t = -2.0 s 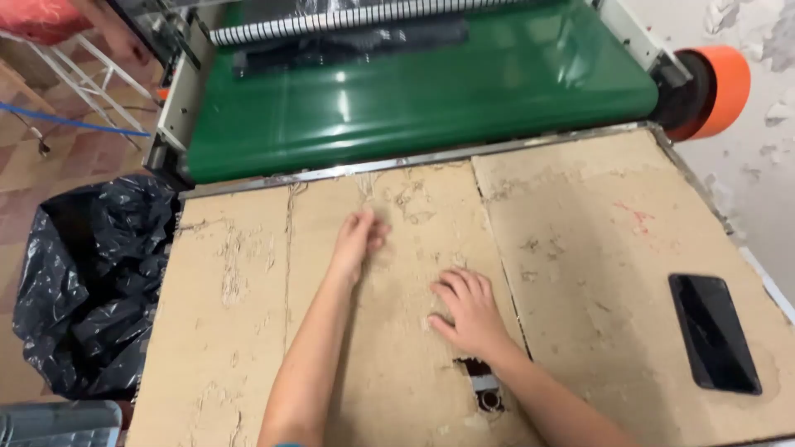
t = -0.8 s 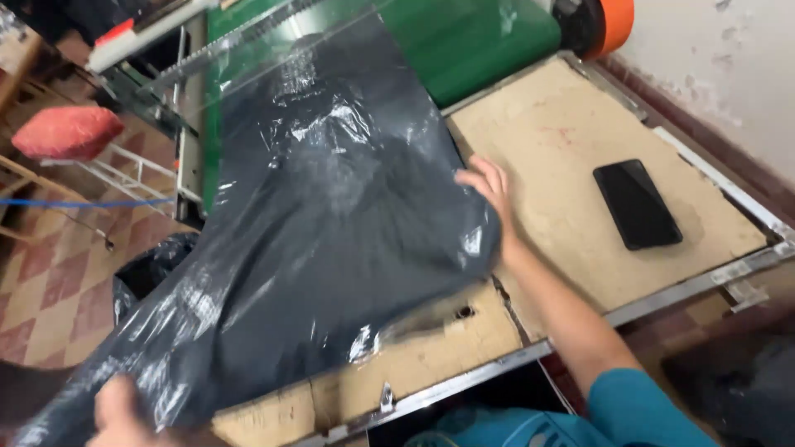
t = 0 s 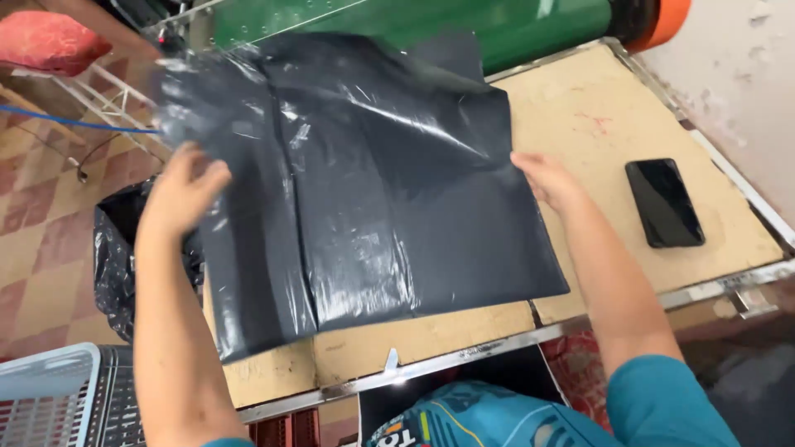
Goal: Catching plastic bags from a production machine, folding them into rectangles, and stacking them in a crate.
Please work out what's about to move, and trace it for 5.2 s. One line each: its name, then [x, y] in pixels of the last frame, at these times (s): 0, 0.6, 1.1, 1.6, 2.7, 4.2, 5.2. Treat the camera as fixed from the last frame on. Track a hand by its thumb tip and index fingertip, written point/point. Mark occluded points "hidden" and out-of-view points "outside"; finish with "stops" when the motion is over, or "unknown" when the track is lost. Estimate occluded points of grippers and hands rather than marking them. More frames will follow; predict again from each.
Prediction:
black plastic bags: [373, 192] [369, 179] [378, 191] [384, 222] [380, 229] [389, 248] [387, 238]
left hand: [226, 169]/[208, 158] [232, 316]/[231, 323] [242, 328]/[245, 331] [245, 352]/[238, 348] [347, 211]/[337, 201] [247, 204]/[246, 198] [384, 232]/[376, 206]
right hand: [510, 156]/[506, 162] [555, 238]/[565, 215] [568, 239]/[577, 223] [585, 251]/[591, 225] [472, 109]/[487, 91] [479, 122]/[484, 114] [366, 231]/[367, 199]

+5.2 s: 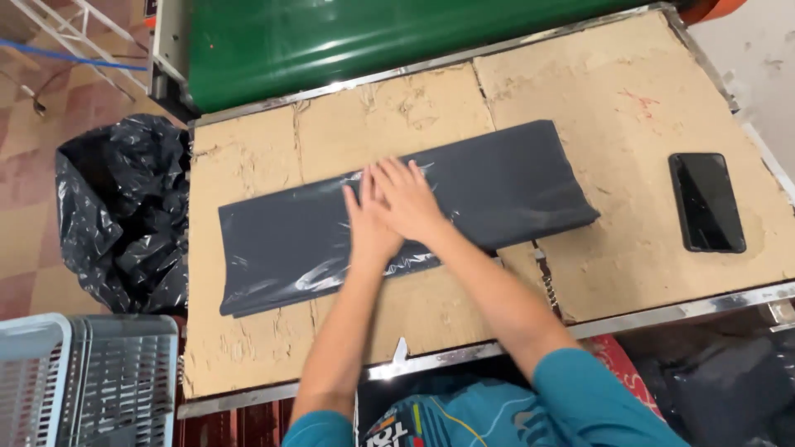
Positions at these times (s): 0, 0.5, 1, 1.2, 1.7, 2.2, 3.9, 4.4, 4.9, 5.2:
black plastic bags: [404, 217] [397, 208] [394, 242] [408, 253] [445, 208] [440, 220] outside outside outside hidden
left hand: [394, 205]/[387, 175] [259, 250]/[219, 231] [346, 350]/[339, 348] [358, 260]/[369, 255] [361, 236]/[358, 250] [414, 244]/[386, 209] outside outside outside outside
right hand: [374, 202]/[377, 165] [515, 158]/[544, 125] [365, 345]/[355, 307] [400, 315]/[396, 309] [465, 273]/[462, 261] [440, 273]/[453, 221] unknown

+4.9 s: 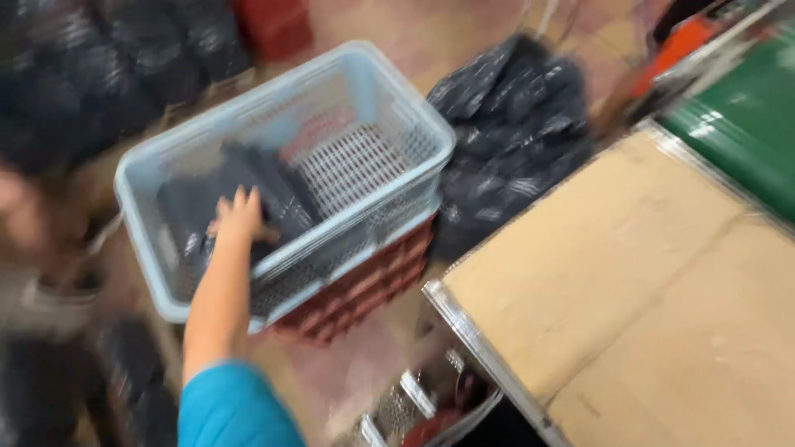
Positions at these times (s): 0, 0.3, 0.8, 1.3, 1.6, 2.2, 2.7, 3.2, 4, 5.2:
left hand: [286, 242]/[253, 191] [377, 180]/[368, 139] [732, 410]/[738, 400] [728, 404]/[721, 404] [736, 411]/[730, 411] [738, 413]/[730, 412] [741, 415]/[731, 413] [740, 416]/[730, 415] [740, 420]/[734, 420] [747, 421]/[737, 421]
right hand: [736, 437]/[737, 413] outside outside outside outside outside outside outside outside outside

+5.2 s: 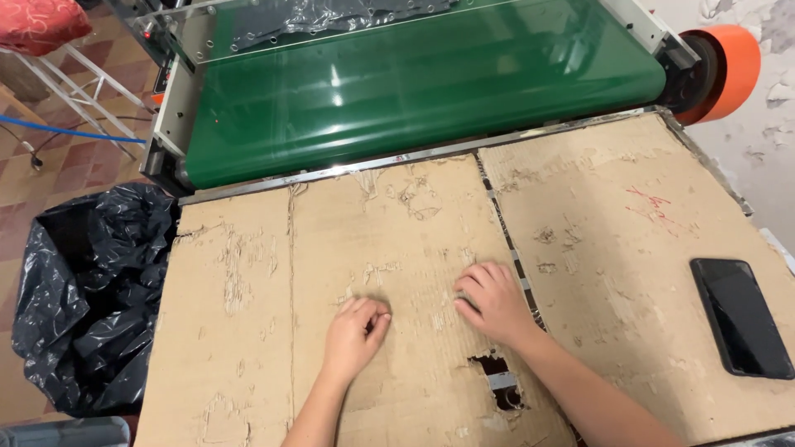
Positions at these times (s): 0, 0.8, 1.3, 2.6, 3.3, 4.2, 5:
black plastic bags: [342, 17] [342, 17] [342, 17] [342, 17] [373, 114] hidden [372, 300]
left hand: [386, 316]/[385, 322] [385, 315]/[386, 320] [385, 315]/[385, 320] [358, 230]/[361, 230] [272, 205]/[269, 218] outside [177, 411]/[159, 437]
right hand: [456, 298]/[458, 293] [456, 296]/[458, 292] [456, 296]/[457, 292] [449, 298]/[453, 291] [486, 264]/[488, 254] outside [577, 349]/[566, 347]

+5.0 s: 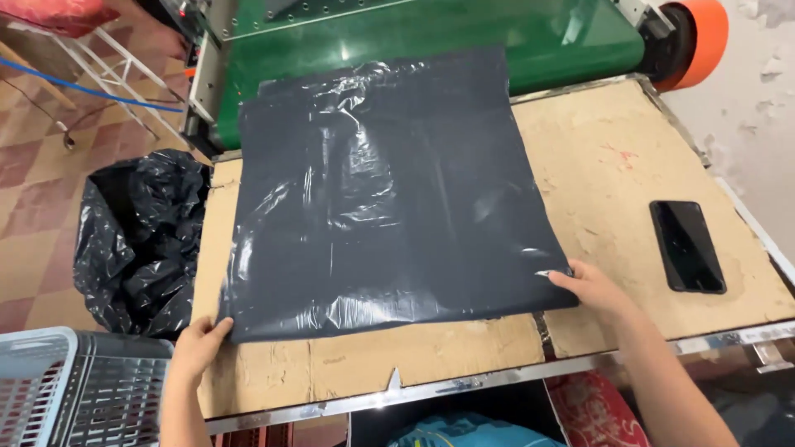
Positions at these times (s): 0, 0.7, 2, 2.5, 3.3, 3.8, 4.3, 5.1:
black plastic bags: [385, 205] [389, 253] [382, 247] [392, 279] [411, 284] [396, 243] [392, 239] [401, 256]
left hand: [228, 318]/[215, 337] [233, 386]/[225, 394] [363, 219]/[354, 210] [197, 210]/[241, 215] [287, 233]/[279, 208] [239, 180]/[234, 179] [240, 302]/[246, 296] [359, 259]/[334, 231]
right hand: [551, 272]/[544, 273] [587, 304]/[592, 312] [482, 123]/[489, 109] [543, 201]/[530, 199] [499, 171]/[495, 164] [518, 123]/[516, 117] [563, 250]/[555, 254] [440, 226]/[454, 195]

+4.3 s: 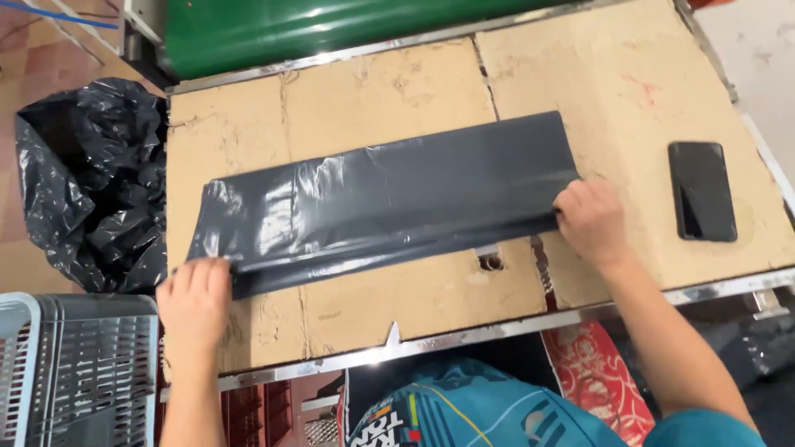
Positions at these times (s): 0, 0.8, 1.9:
black plastic bags: [391, 201] [395, 212] [464, 211]
left hand: [216, 267]/[221, 261] [348, 213]/[317, 180] [364, 233]/[364, 244]
right hand: [575, 202]/[567, 207] [438, 174]/[454, 137] [481, 279]/[465, 270]

